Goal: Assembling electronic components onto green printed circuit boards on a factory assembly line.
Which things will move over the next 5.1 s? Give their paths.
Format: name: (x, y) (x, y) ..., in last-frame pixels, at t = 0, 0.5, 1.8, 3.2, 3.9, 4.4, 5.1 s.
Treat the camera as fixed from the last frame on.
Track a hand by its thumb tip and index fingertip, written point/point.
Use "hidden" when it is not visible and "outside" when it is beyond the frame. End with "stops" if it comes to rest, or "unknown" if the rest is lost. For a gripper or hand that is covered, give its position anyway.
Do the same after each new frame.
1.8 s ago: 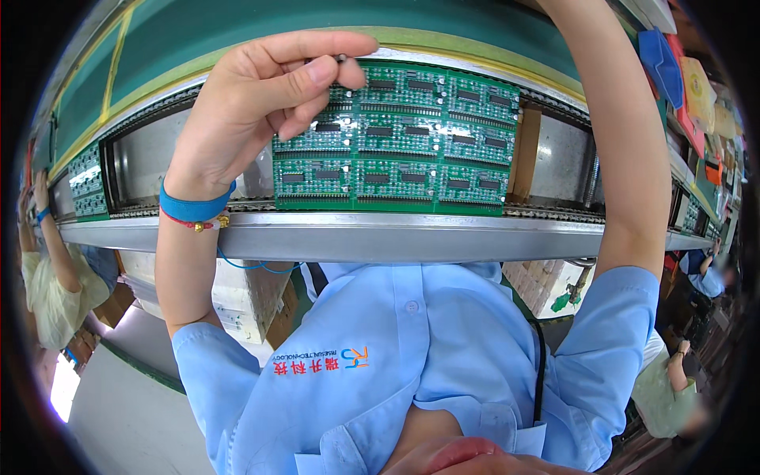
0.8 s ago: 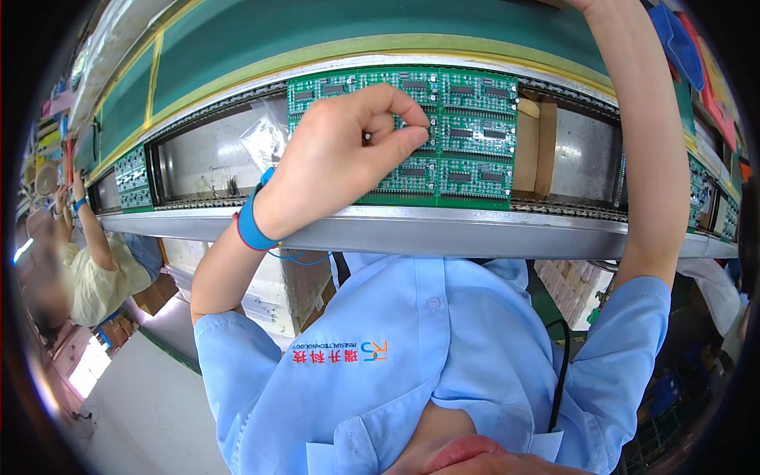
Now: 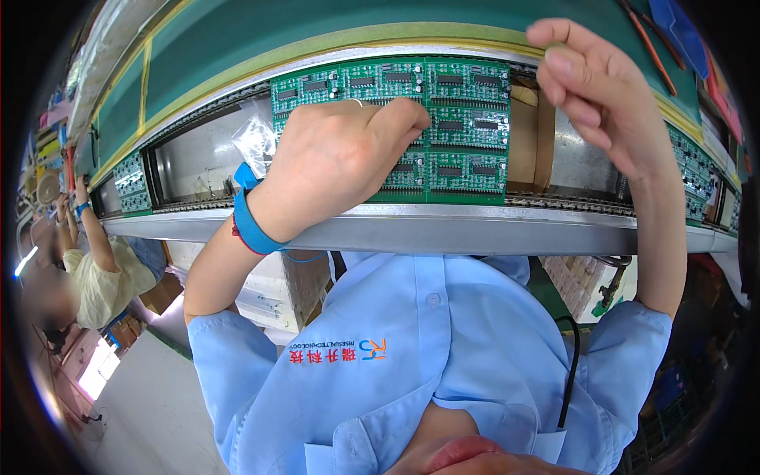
small black capacitor: hidden (352, 79) (330, 126) hidden hidden hidden hidden
small black capacitor: hidden hidden hidden (499, 159) (431, 172) (430, 176) hidden
left hand: (402, 132)/(413, 123) (364, 79)/(381, 79) (313, 127)/(327, 123) (300, 127)/(298, 119) (304, 90)/(342, 82) (302, 82)/(331, 80) (288, 135)/(306, 134)
right hand: (554, 48)/(527, 51) (538, 137)/(528, 122) (567, 112)/(539, 113) (497, 170)/(484, 148) (457, 170)/(441, 164) (462, 175)/(440, 168) (486, 153)/(477, 133)

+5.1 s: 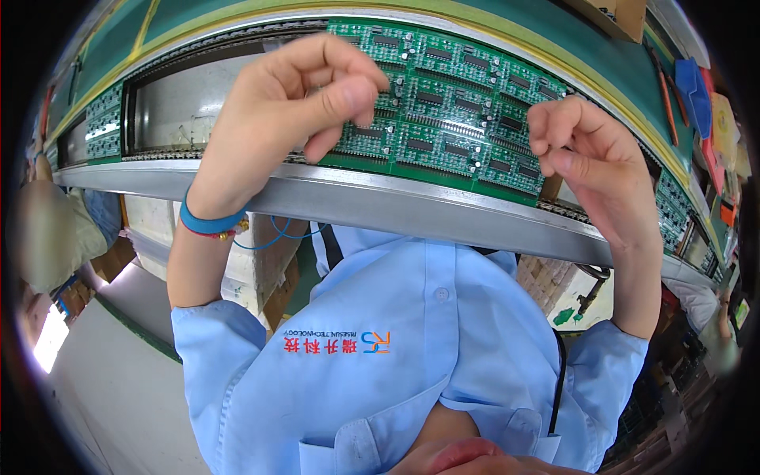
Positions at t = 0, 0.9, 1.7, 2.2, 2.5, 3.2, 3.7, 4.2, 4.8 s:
green circuit board panel: (446, 104) (446, 104) (446, 104) (446, 104) (446, 108) (571, 151) (639, 190) (654, 200) (679, 222)
small black capacitor: hidden hidden (563, 181) (542, 182) (540, 183) hidden hidden hidden hidden
left hand: (362, 80)/(371, 87) (365, 149)/(363, 138) (272, 85)/(272, 67) (284, 101)/(284, 87) (292, 105)/(294, 94) (440, 138)/(446, 114) (546, 180)/(553, 163) (458, 146)/(471, 125) (454, 155)/(468, 140)
right hand: (554, 158)/(550, 138) (598, 112)/(557, 114) (563, 187)/(555, 171) (550, 185)/(556, 184) (547, 190)/(554, 189) (490, 253)/(479, 226) (541, 240)/(544, 199) (590, 251)/(592, 211) (638, 250)/(640, 233)

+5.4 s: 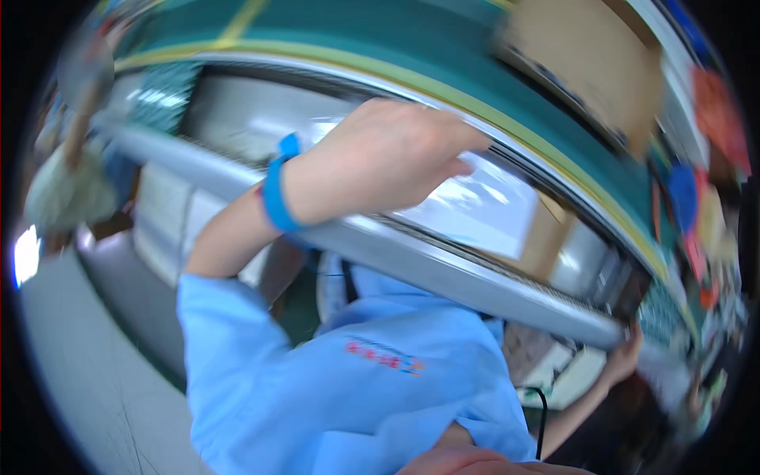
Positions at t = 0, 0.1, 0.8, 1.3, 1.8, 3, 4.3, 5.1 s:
green circuit board panel: (164, 97) (164, 97) (174, 108) (329, 139) (484, 201) stops
small black capacitor: hidden hidden hidden hidden hidden hidden (509, 136) (465, 142)
left hand: (459, 167)/(479, 144) (356, 80)/(366, 55) (135, 105)/(124, 111) (238, 110)/(226, 130) (410, 158)/(390, 144) (567, 9)/(576, 22) (509, 122)/(489, 138) (453, 144)/(457, 134)
right hand: (622, 344)/(636, 322) (633, 329)/(638, 321) (627, 135)/(628, 122) (528, 66)/(527, 36) (547, 38)/(543, 48) (589, 154)/(564, 131) (542, 183)/(545, 179) (576, 190)/(555, 184)

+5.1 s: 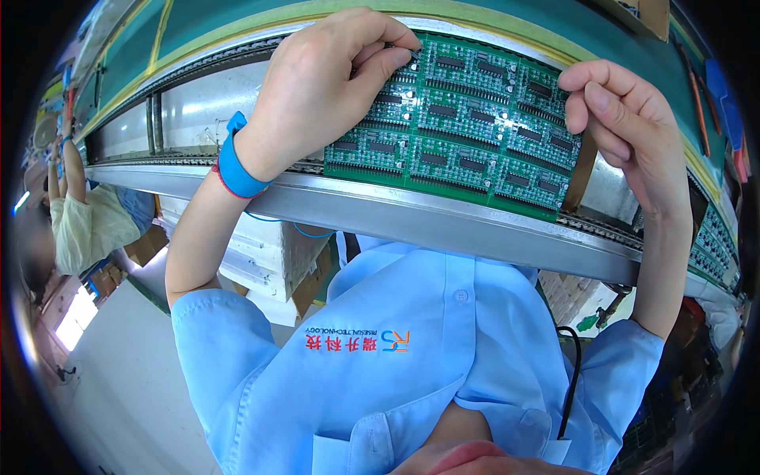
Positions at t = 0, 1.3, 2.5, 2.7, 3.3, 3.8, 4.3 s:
small black capacitor: hidden (412, 49) (485, 114) (491, 105) hidden hidden hidden
left hand: (399, 60)/(402, 46) (396, 43)/(434, 48) (474, 115)/(464, 100) (481, 101)/(471, 87) (483, 121)/(478, 108) (484, 126)/(481, 117) (490, 71)/(499, 77)
right hand: (589, 84)/(557, 80) (597, 120)/(595, 111) (631, 115)/(623, 99) (649, 126)/(636, 112) (643, 119)/(613, 102) (618, 127)/(605, 116) (596, 155)/(592, 140)

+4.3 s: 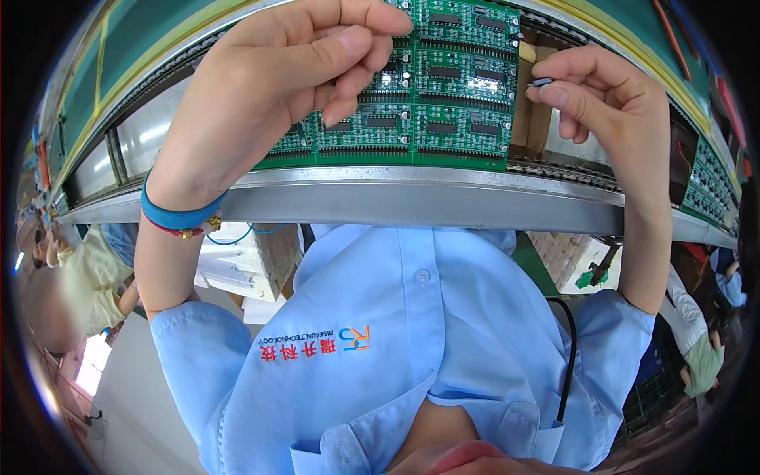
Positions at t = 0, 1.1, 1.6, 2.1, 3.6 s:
left hand: (360, 15)/(390, 21) (291, 70)/(334, 57) (285, 88)/(286, 83) (292, 88)/(284, 78) (276, 56)/(316, 59)
right hand: (548, 87)/(540, 72) outside outside unknown

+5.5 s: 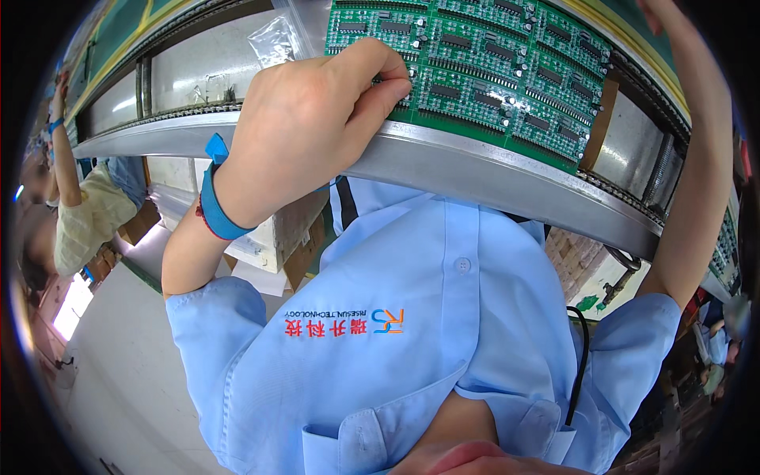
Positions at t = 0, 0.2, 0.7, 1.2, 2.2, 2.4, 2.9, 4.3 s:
green circuit board panel: (475, 53) (475, 53) (475, 53) (475, 53) (475, 53) (475, 53) (480, 53) (709, 216)
small black capacitor: hidden hidden (603, 119) (593, 138) hidden hidden hidden hidden
left hand: (393, 89)/(389, 77) (390, 91)/(388, 81) (393, 92)/(393, 83) (402, 88)/(395, 80) outside unknown
right hand: outside (623, 24)/(616, 23) (608, 125)/(593, 105) (597, 143)/(597, 126) (605, 162)/(597, 149) (603, 175)/(595, 155) (487, 172)/(452, 115) (676, 236)/(689, 214)

